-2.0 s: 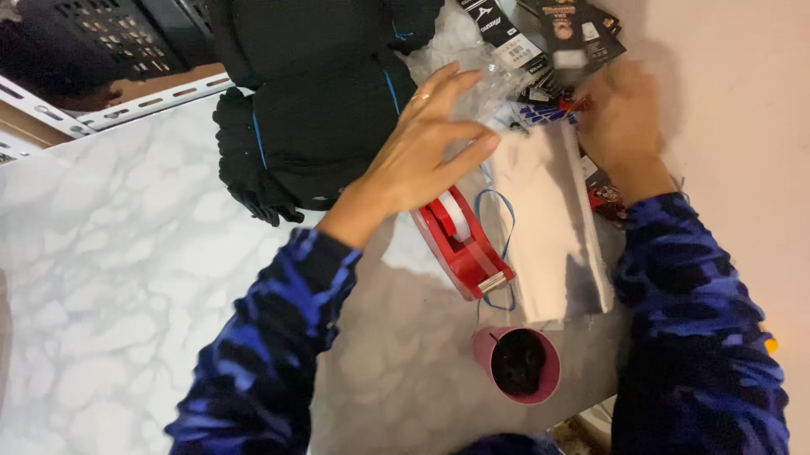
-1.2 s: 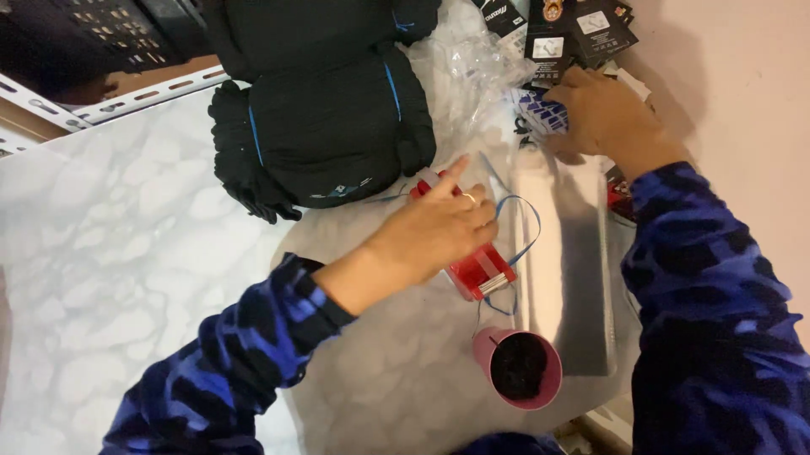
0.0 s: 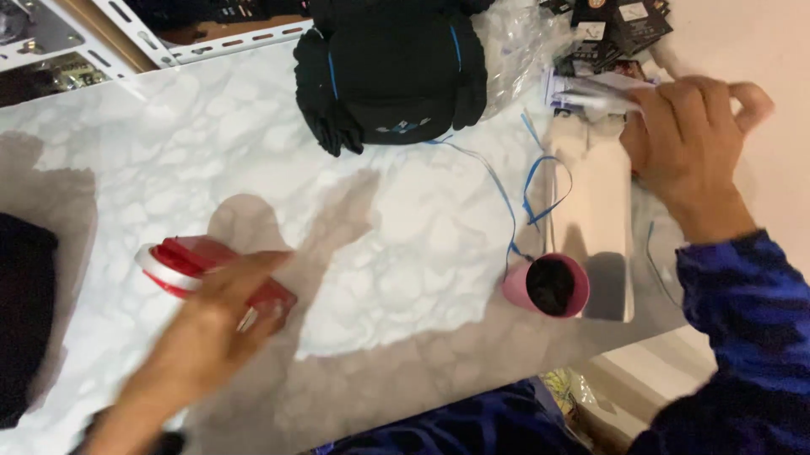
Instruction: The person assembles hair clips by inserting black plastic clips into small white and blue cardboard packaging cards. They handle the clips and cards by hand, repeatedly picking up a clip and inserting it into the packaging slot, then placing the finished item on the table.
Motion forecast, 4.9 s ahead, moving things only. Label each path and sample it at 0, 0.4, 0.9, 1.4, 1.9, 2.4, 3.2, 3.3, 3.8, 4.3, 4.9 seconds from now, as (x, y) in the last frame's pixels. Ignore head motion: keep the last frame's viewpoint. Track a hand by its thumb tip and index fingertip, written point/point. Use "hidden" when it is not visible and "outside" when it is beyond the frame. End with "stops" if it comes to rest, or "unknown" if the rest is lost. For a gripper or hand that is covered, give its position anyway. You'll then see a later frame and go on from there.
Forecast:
pink plastic cup: (548, 286) (548, 286) (513, 289) (519, 263) (666, 251) (740, 267) stops
stack of blue and white cards: (595, 94) (416, 298) (381, 290) (393, 281) (401, 276) (397, 280) (370, 299) (372, 299) (385, 321) (385, 321) (377, 295)
pile of black plastic clips: (551, 286) (551, 286) (500, 288) (459, 277) stops
bundle of black gloves: (390, 78) (390, 78) (390, 78) (390, 78) (390, 78) (390, 78) (390, 78) (390, 78) (390, 78) (390, 78) (302, 75)
crumpled clear plastic bag: (521, 53) (521, 53) (521, 53) (521, 53) (521, 53) (521, 53) (521, 53) (521, 53) (521, 53) (557, 43) (424, 47)
left hand: (268, 311)/(292, 260) (428, 266)/(425, 248) (415, 288)/(353, 222) (418, 300)/(371, 234) (444, 304)/(393, 235) (418, 300)/(351, 240) (366, 309)/(329, 263) (369, 311)/(323, 261) (511, 182)/(501, 175) (386, 283)/(387, 256) (385, 320)/(351, 279)
right hand: (643, 105)/(633, 100) (503, 336)/(489, 311) (502, 291)/(511, 251) (518, 264)/(500, 236) (617, 259)/(677, 226) (684, 278)/(798, 285) (542, 175)/(543, 140) (581, 106)/(587, 87) (622, 94)/(623, 100) (547, 49)/(614, 16) (382, 88)/(404, 31)

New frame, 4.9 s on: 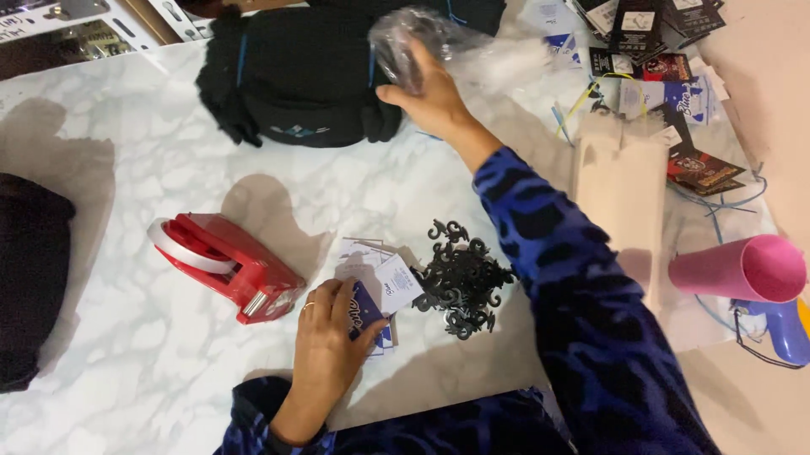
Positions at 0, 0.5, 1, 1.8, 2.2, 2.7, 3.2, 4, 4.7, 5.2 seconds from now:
stack of blue and white cards: (373, 297) (371, 291) (369, 283) (361, 292) (354, 296) (347, 307) (327, 297) (334, 301) (315, 331) (315, 331)
bundle of black gloves: (304, 78) (295, 103) stops
crumpled clear plastic bag: (424, 48) (441, 81) stops
blue and white card: hidden hidden hidden hidden hidden hidden hidden (313, 310) (334, 332) (328, 313)
left hand: (384, 322)/(350, 281) (382, 320)/(349, 282) (397, 319)/(340, 263) (376, 319)/(335, 269) (375, 318)/(329, 271) (379, 320)/(341, 275) (356, 293)/(333, 266) (336, 291)/(326, 280) (387, 271)/(396, 286) (383, 258)/(398, 270)
right hand: (382, 89)/(404, 32) (588, 7)/(587, 25) (542, 70)/(564, 47) (703, 92)/(720, 100) (720, 77)/(744, 71) (782, 32)/(775, 40) (482, 224)/(482, 209) (456, 274)/(447, 260) (404, 271)/(394, 265) (397, 265)/(390, 263)

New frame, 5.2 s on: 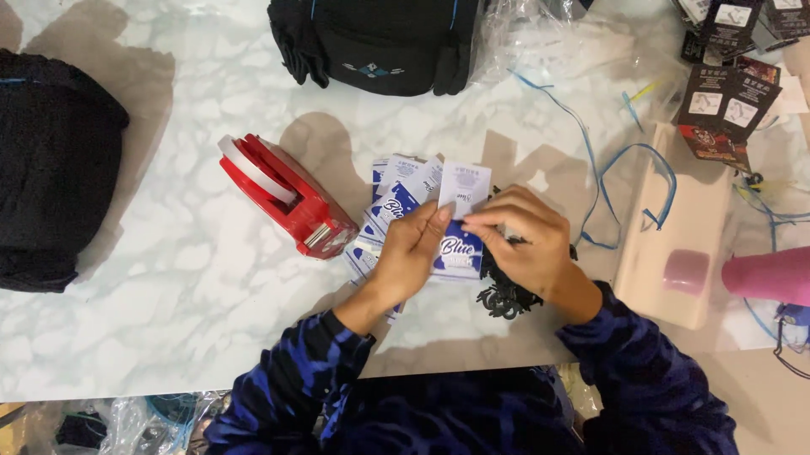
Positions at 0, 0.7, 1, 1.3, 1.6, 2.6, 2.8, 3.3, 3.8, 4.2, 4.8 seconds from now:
blue and white card: (461, 221) (531, 78) stops
blue and white card: hidden (421, 207) (430, 219) (441, 228) (448, 224) (535, 133) stops
blue and white card: hidden hidden hidden hidden hidden (411, 217) (422, 211) (431, 223) (416, 215) (414, 226) (449, 230)
left hand: (444, 211)/(453, 228) (420, 210)/(404, 195) (426, 213)/(414, 224) (426, 208)/(428, 227) (433, 215)/(438, 228) (419, 244)/(392, 195) (426, 241)/(410, 198) (422, 236)/(399, 192) (420, 240)/(409, 215) (422, 218)/(405, 235) (449, 248)/(461, 228)
right hand: (466, 217)/(462, 213) (488, 209)/(487, 193) (484, 215)/(486, 205) (444, 214)/(444, 210) (455, 216)/(449, 196) (468, 219)/(466, 202) (476, 212)/(472, 201) (469, 198)/(470, 176) (448, 209)/(447, 197) (449, 213)/(449, 198) (446, 226)/(443, 232)

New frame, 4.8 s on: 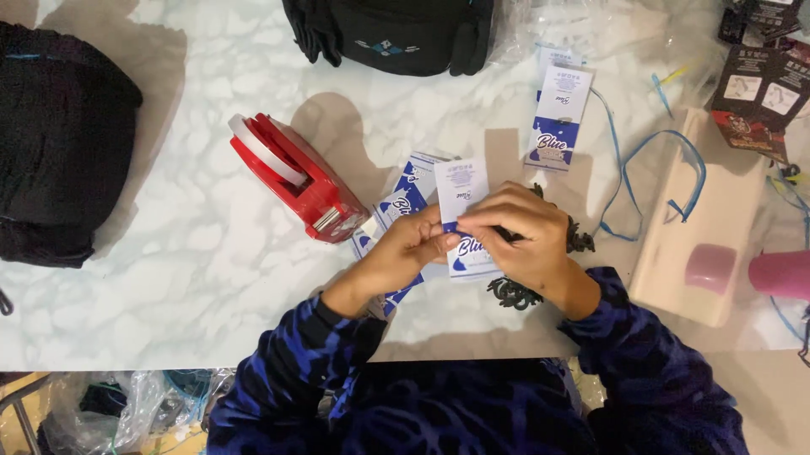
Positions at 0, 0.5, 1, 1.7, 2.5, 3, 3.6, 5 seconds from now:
blue and white card: (466, 217) (527, 144) (516, 143) stops
blue and white card: hidden (432, 192) (441, 204) (436, 198) (452, 203) (463, 210) (475, 209) (539, 109)
left hand: (462, 235)/(476, 216) (438, 234)/(410, 182) (438, 207)/(425, 203) (426, 199)/(422, 196) (435, 207)/(441, 215) (447, 214)/(458, 207) (456, 216)/(468, 213) (458, 210)/(454, 217)
right hand: (461, 213)/(458, 220) (504, 200)/(503, 189) (484, 217)/(478, 213) (479, 204)/(479, 190) (465, 207)/(455, 202) (471, 204)/(469, 203) (469, 209)/(467, 205) (516, 244)/(503, 233)

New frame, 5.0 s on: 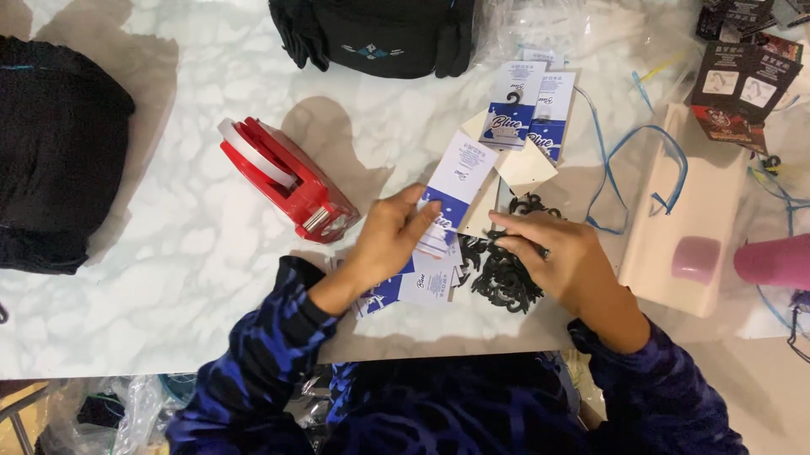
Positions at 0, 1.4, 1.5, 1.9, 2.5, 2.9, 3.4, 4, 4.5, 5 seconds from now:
blue and white card: (452, 193) (478, 221) (476, 222) (514, 174) (589, 120) stops
blue and white card: hidden hidden hidden hidden (451, 172) (458, 197) (452, 221) (532, 145) (561, 148) (561, 148)
blue and white card: hidden hidden hidden hidden hidden hidden hidden (411, 244) (421, 226) (447, 216)
left hand: (444, 207)/(440, 215) (467, 245)/(478, 223) (466, 246)/(476, 228) (470, 207)/(470, 202) (447, 199)/(439, 195) (443, 214)/(433, 191) (446, 230)/(455, 226) (419, 255)/(406, 218) (411, 229)/(398, 229) (437, 216)/(440, 225)
right hand: (502, 240)/(489, 229) (484, 224)/(486, 223) (482, 226)/(480, 228) (518, 187)/(525, 171) (518, 161)/(516, 142) (502, 199)/(496, 182) (466, 221)/(458, 218) (524, 175)/(527, 160) (491, 220)/(486, 213) (464, 227)/(462, 214)

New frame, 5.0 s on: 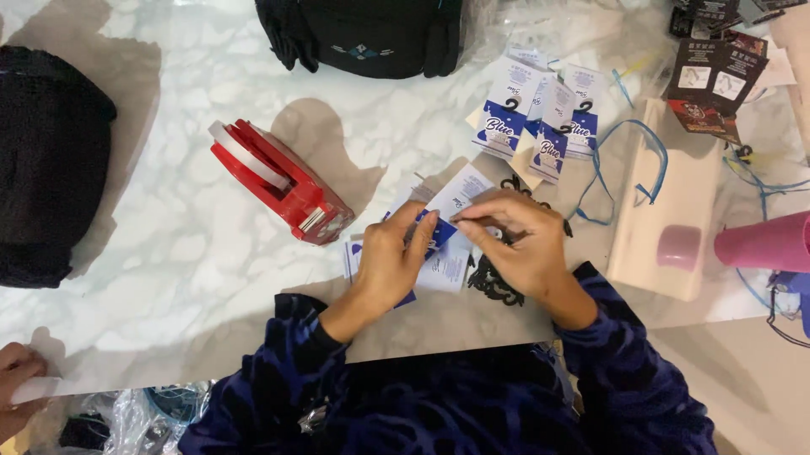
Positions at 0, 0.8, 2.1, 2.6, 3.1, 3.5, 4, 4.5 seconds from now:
blue and white card: (445, 212) (504, 155) (541, 124) (541, 124) (541, 124) (541, 124) (541, 124) hidden
blue and white card: hidden hidden (448, 224) (456, 210) (500, 123) stops
blue and white card: hidden hidden hidden (455, 283) (434, 236) (442, 228) (446, 231) (513, 161)
left hand: (433, 214)/(436, 223) (450, 233)/(452, 211) (434, 221)/(443, 219) (458, 258)/(445, 234) (417, 230)/(418, 242) (426, 230)/(432, 246) (438, 241)/(446, 230) (427, 239)/(412, 215)
right hand: (461, 223)/(459, 211) (498, 169)/(509, 164) (450, 235)/(447, 227) (460, 199)/(455, 194) (498, 205)/(499, 193) (456, 225)/(450, 214) (452, 226)/(449, 231) (506, 179)/(511, 166)

